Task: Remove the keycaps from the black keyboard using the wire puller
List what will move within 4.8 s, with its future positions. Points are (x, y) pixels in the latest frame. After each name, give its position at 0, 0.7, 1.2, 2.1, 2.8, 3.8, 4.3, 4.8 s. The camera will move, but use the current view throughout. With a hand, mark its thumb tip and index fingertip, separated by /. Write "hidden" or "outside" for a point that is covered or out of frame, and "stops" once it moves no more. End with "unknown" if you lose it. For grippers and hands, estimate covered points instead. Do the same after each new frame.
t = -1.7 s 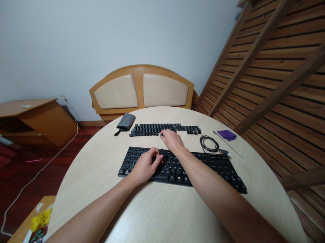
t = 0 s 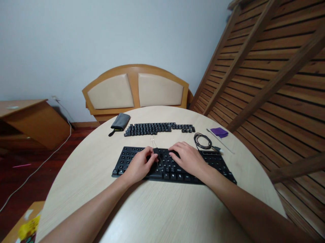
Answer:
wire keycap puller with black handle: (156, 153) (161, 155) (166, 161) (164, 160) (164, 156) (162, 156) (162, 155) (159, 153)
left hand: (157, 154)/(155, 158) (161, 158)/(162, 161) (165, 165)/(165, 168) (164, 163)/(164, 165) (164, 161)/(163, 165) (163, 160)/(163, 162) (163, 159)/(163, 162) (161, 157)/(159, 161)
right hand: (171, 153)/(170, 151) (171, 165)/(166, 162) (171, 171)/(167, 166) (172, 170)/(168, 167) (169, 171)/(169, 169) (169, 168)/(168, 165) (170, 170)/(167, 162) (167, 169)/(164, 165)

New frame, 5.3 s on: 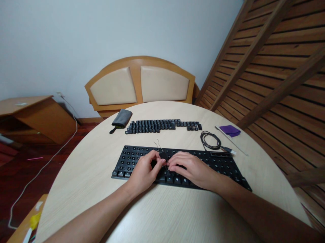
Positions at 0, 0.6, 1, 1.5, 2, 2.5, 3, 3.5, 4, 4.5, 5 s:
wire keycap puller with black handle: (161, 155) (160, 154) (160, 154) (160, 154) (160, 155) (161, 155) (160, 154) (161, 155) (167, 160) stops
small black keycap: (168, 165) (173, 160) (169, 137) (164, 133) (162, 130) stops
left hand: (164, 160)/(161, 164) (163, 159)/(161, 163) (163, 159)/(161, 163) (163, 159)/(161, 163) (163, 159)/(161, 163) (163, 159)/(161, 163) (163, 159)/(161, 163) (163, 160)/(162, 164) (167, 165)/(167, 168) stops
right hand: (170, 169)/(168, 171) (174, 156)/(173, 156) (170, 138)/(167, 135) (165, 134)/(163, 132) (164, 132)/(161, 129) (163, 132)/(160, 128) (165, 134)/(162, 126) (180, 172)/(179, 171) (179, 180)/(177, 173) (179, 180)/(176, 173) (178, 181)/(175, 173)

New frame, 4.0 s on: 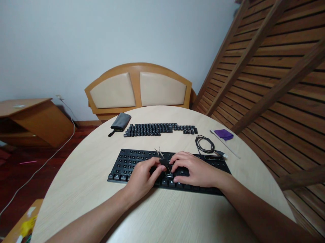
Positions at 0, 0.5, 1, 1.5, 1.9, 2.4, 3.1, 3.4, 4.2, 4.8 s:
wire keycap puller with black handle: (164, 162) (165, 164) (165, 163) (169, 168) (167, 163) (163, 161) (160, 158) stops
small black keycap: (169, 175) (169, 175) (169, 175) (170, 176) (170, 177) (168, 174) (166, 173) (168, 173) (167, 172) (174, 154)
left hand: (163, 166)/(164, 170) (165, 168)/(165, 172) (165, 167)/(164, 172) (168, 174)/(169, 176) (167, 167)/(165, 174) (166, 164)/(162, 170) (162, 162)/(160, 169) stops
right hand: (175, 181)/(173, 175) (174, 181)/(172, 175) (174, 182)/(171, 175) (173, 182)/(172, 176) (171, 180)/(171, 176) (171, 179)/(170, 173) (168, 177)/(165, 172) (168, 178)/(165, 172) (167, 178)/(165, 172) (174, 151)/(173, 152)

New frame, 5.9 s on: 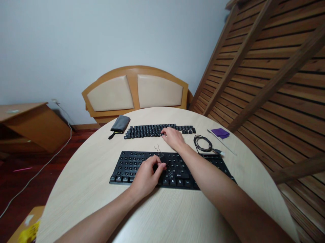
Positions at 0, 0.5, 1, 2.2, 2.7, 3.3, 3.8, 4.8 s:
wire keycap puller with black handle: (161, 159) (161, 159) (161, 159) (166, 165) (166, 167) (166, 167) (162, 160) (161, 159)
wide black keycap: hidden hidden (177, 177) (177, 177) (177, 177) (176, 175) (178, 171) (179, 149)
left hand: (164, 163)/(161, 169) (164, 163)/(162, 169) (164, 163)/(163, 169) (172, 172)/(170, 175) (172, 175)/(168, 179) (171, 174)/(167, 180) (167, 164)/(167, 157) (165, 162)/(165, 156)
right hand: (163, 135)/(162, 133) (163, 136)/(162, 133) (174, 157)/(174, 157) (178, 182)/(175, 177) (176, 181)/(174, 178) (177, 181)/(174, 178) (177, 175)/(176, 174) (179, 152)/(175, 148)

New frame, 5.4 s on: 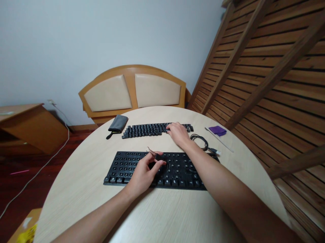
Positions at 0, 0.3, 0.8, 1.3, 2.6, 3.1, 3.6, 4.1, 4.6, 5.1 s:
wire keycap puller with black handle: (158, 157) (158, 157) (158, 157) (158, 157) (158, 157) (158, 158) (167, 167) (168, 170) (170, 171) (171, 171)
black keyboard: (166, 170) (166, 170) (166, 170) (166, 170) (166, 170) (165, 171) (150, 178) stops
left hand: (163, 160)/(163, 154) (163, 160)/(163, 154) (164, 161)/(164, 154) (163, 160)/(163, 154) (163, 161)/(163, 154) (161, 162)/(162, 156) (171, 173)/(174, 167) (170, 173)/(172, 177) (172, 176)/(169, 183) (173, 176)/(168, 184)
right hand: (168, 131)/(166, 129) (166, 134)/(164, 132) (165, 134)/(163, 132) (164, 134)/(163, 132) (176, 133)/(175, 131) (184, 167)/(179, 155) (172, 173)/(165, 161) (172, 169)/(166, 161) (180, 174)/(178, 176) (183, 189)/(178, 182)

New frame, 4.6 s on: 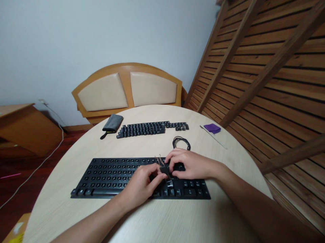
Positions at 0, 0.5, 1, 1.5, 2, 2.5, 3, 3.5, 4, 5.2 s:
wire keycap puller with black handle: (164, 169) (165, 170) (168, 175) (169, 180) (165, 170) (164, 168) (163, 166) (160, 163) (158, 160) (155, 158)
small black keycap: (170, 184) (170, 184) (170, 184) (170, 184) (170, 184) (170, 183) (170, 182) (168, 177) (167, 174) (165, 170)
left hand: (166, 174)/(163, 181) (166, 175)/(162, 183) (168, 180)/(165, 186) (170, 184)/(171, 187) (166, 175)/(164, 183) (166, 173)/(163, 181) (166, 170)/(162, 179) (163, 166)/(160, 172) (162, 164)/(158, 169) (158, 162)/(156, 168)
right hand: (174, 172)/(172, 174) (177, 187)/(172, 180) (175, 187)/(171, 181) (175, 185)/(171, 183) (175, 188)/(170, 183) (174, 189)/(169, 182) (174, 188)/(168, 181) (170, 185)/(167, 175) (171, 177)/(166, 166) (165, 170)/(162, 171)

